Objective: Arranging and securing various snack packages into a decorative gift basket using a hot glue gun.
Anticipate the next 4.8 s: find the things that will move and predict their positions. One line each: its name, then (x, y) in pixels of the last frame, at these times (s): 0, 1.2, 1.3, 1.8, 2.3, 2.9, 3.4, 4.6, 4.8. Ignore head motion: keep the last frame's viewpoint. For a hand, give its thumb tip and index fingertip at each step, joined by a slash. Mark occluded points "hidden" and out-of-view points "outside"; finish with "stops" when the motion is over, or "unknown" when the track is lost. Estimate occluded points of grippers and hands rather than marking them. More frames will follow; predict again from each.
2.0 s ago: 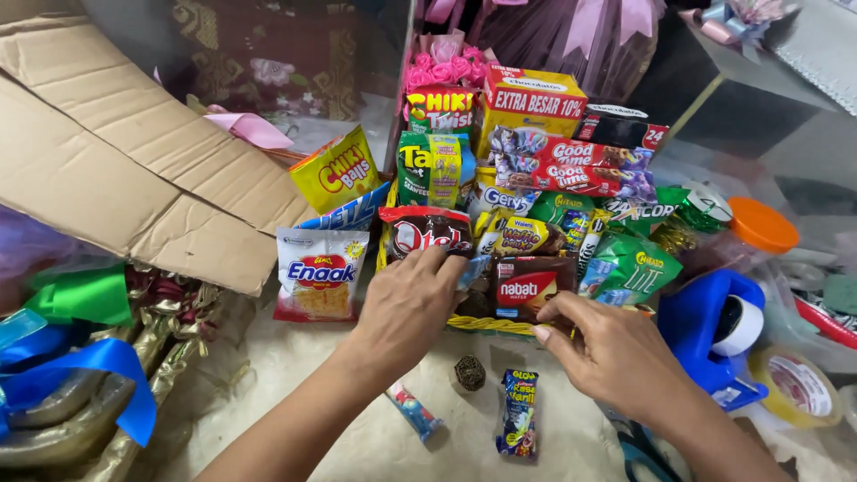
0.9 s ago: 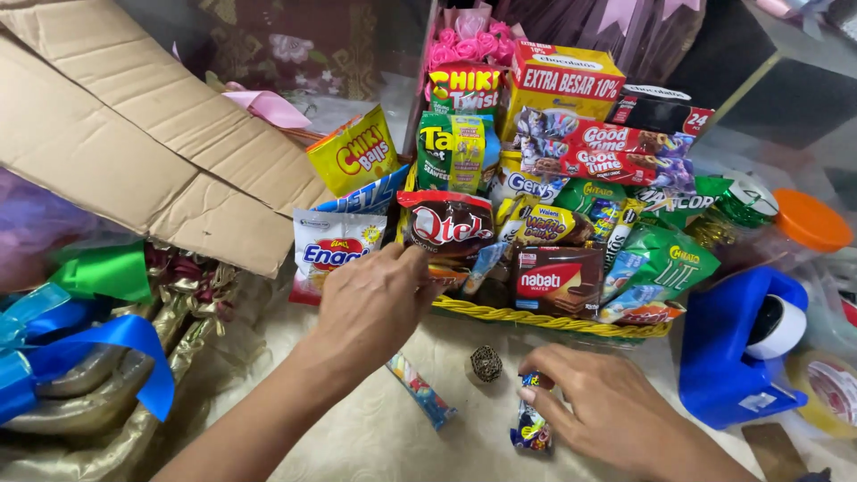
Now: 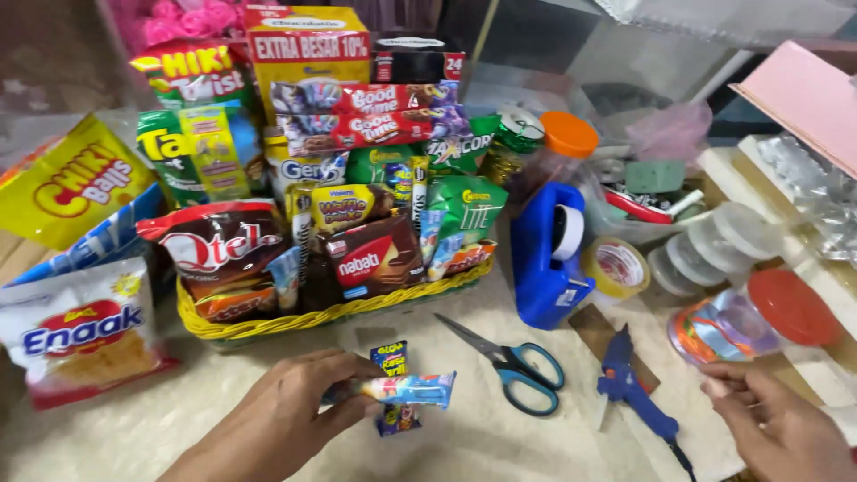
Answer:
light blue snack stick packet: (392, 390) (450, 348) (449, 346) (515, 335) (556, 331) (630, 364) (527, 337) (466, 335) (464, 334)
blue hot glue gun: (627, 382) (657, 382) (644, 355) (692, 361) (739, 386) (781, 402) (674, 400) (621, 354) (624, 355)
small brown cardboard piece: (609, 345) (582, 372) (575, 353) (611, 362) stops
left hand: (376, 401)/(381, 378) (433, 361)/(437, 350) (429, 361)/(434, 348) (506, 366)/(490, 335) (534, 370)/(528, 318) (625, 379)/(600, 336) (507, 354)/(494, 345) (457, 352)/(443, 354) (455, 351)/(441, 355)
right hand: (713, 388)/(703, 375) (668, 381)/(659, 359) (649, 392)/(635, 371) (692, 403)/(679, 416) (736, 433)/(713, 406) (767, 450)/(736, 420) (690, 409)/(650, 409) (640, 393)/(641, 351) (642, 391)/(630, 376)

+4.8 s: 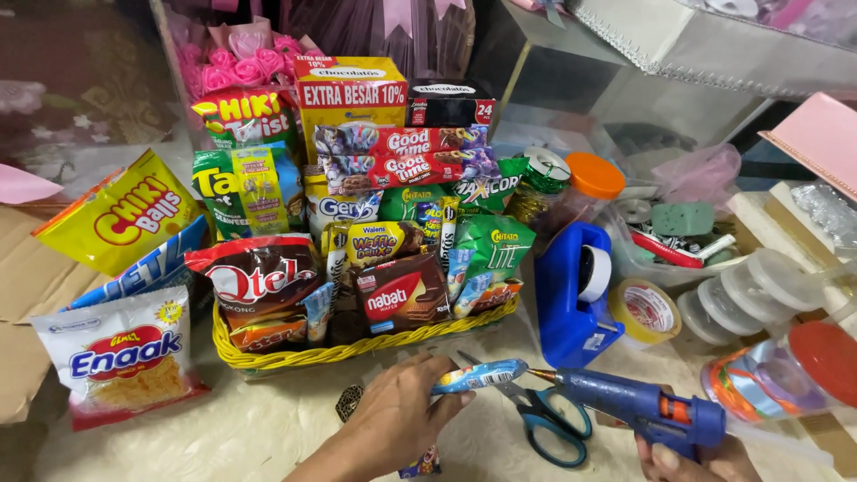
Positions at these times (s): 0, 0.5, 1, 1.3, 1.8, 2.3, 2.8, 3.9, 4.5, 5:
light blue snack stick packet: (475, 378) (473, 369) (494, 396) (490, 443) (465, 434) (428, 372) (361, 294) (332, 316) (315, 332) (322, 335)
blue hot glue gun: (639, 406) (692, 416) (647, 440) (647, 440) hidden hidden hidden hidden hidden hidden
left hand: (465, 392)/(450, 396) (441, 392)/(453, 363) (445, 364)/(469, 350) (452, 387)/(501, 356) (447, 373)/(497, 343) (401, 340)/(447, 300) (338, 293)/(325, 285) (312, 282)/(313, 280) (325, 297)/(311, 300) (313, 293)/(314, 289)
right hand: (658, 442)/(645, 424) (685, 456)/(692, 439) (683, 455)/(703, 418) (577, 391)/(548, 360) (439, 382)/(385, 301) (416, 337)/(385, 242) (380, 285)/(365, 265) (356, 305)/(341, 294) (337, 324)/(316, 325) (339, 333)/(313, 329)

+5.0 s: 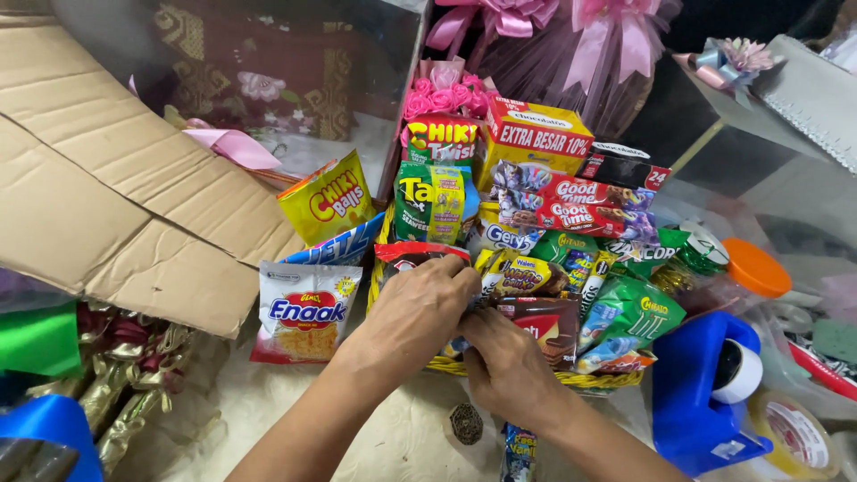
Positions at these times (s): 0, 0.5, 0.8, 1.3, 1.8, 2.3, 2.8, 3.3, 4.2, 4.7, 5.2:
light blue snack stick packet: (459, 343) (462, 329) (463, 328) (457, 318) (456, 315) (465, 310) (478, 303) hidden hidden (481, 319) (480, 299)
left hand: (458, 302)/(460, 299) (456, 297)/(460, 295) (454, 300)/(464, 295) (443, 311)/(435, 313) (420, 324)/(431, 309) (460, 300)/(451, 295) (445, 302)/(458, 291) (450, 302)/(459, 297) (447, 317)/(467, 306) (446, 315)/(455, 305) (443, 314)/(456, 307)
right hand: (475, 346)/(455, 334) (474, 330)/(469, 319) (460, 338)/(467, 313) (455, 343)/(468, 320) (442, 346)/(447, 354) (479, 310)/(476, 291) (484, 312)/(480, 292) (488, 316)/(481, 301) (464, 354)/(462, 357) (486, 333)/(492, 311) (484, 306)/(484, 302)

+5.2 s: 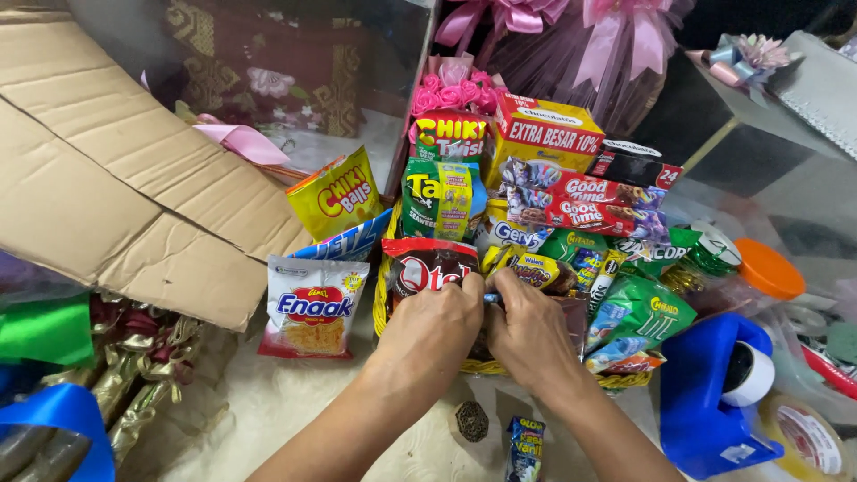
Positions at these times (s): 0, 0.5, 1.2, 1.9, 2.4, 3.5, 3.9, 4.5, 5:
light blue snack stick packet: (490, 299) (486, 291) (477, 305) (468, 318) (453, 326) hidden hidden (471, 334) (471, 332)
left hand: (452, 313)/(465, 306) (449, 301)/(454, 295) (455, 313)/(456, 285) (444, 296)/(450, 292) (436, 308)/(431, 294) (466, 330)/(479, 286) (449, 342)/(468, 289) (457, 338)/(464, 278) (461, 342)/(464, 265)
right hand: (494, 306)/(494, 302) (492, 304)/(490, 279) (475, 294)/(480, 283) (542, 339)/(539, 333) outside/(683, 455) unknown

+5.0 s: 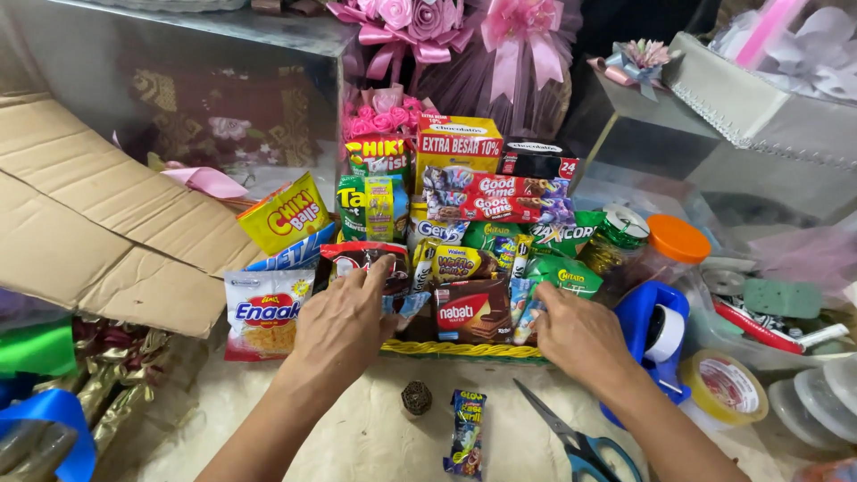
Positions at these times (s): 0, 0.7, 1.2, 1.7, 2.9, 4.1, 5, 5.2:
light blue snack stick packet: (520, 299) (523, 297) (516, 300) (520, 306) (551, 280) (513, 363) (505, 355) (505, 355)
left hand: (393, 321)/(388, 255) (357, 297)/(352, 241) (355, 295)/(355, 240) (407, 314)/(402, 262) (487, 328)/(489, 287) (512, 353)/(512, 358) (501, 342)/(505, 350) (501, 343)/(506, 351)
right hand: (540, 318)/(538, 303) (538, 292)/(540, 285) (529, 290)/(530, 282) (533, 290)/(539, 284) (578, 261)/(589, 263) outside (700, 372)/(699, 378) (692, 378)/(688, 389)

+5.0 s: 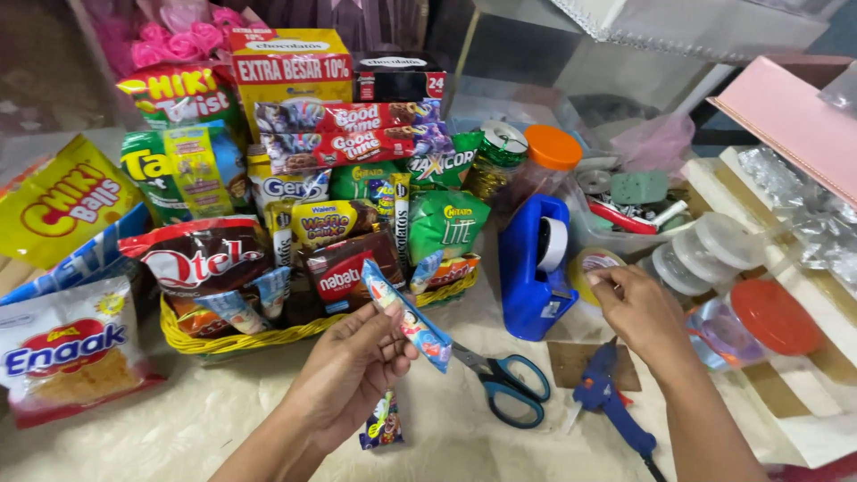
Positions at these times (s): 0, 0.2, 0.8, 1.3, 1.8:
right hand: (591, 279)/(590, 282) (585, 285)/(581, 294) (567, 289)/(561, 282) (571, 288)/(571, 287) (574, 290)/(569, 292)

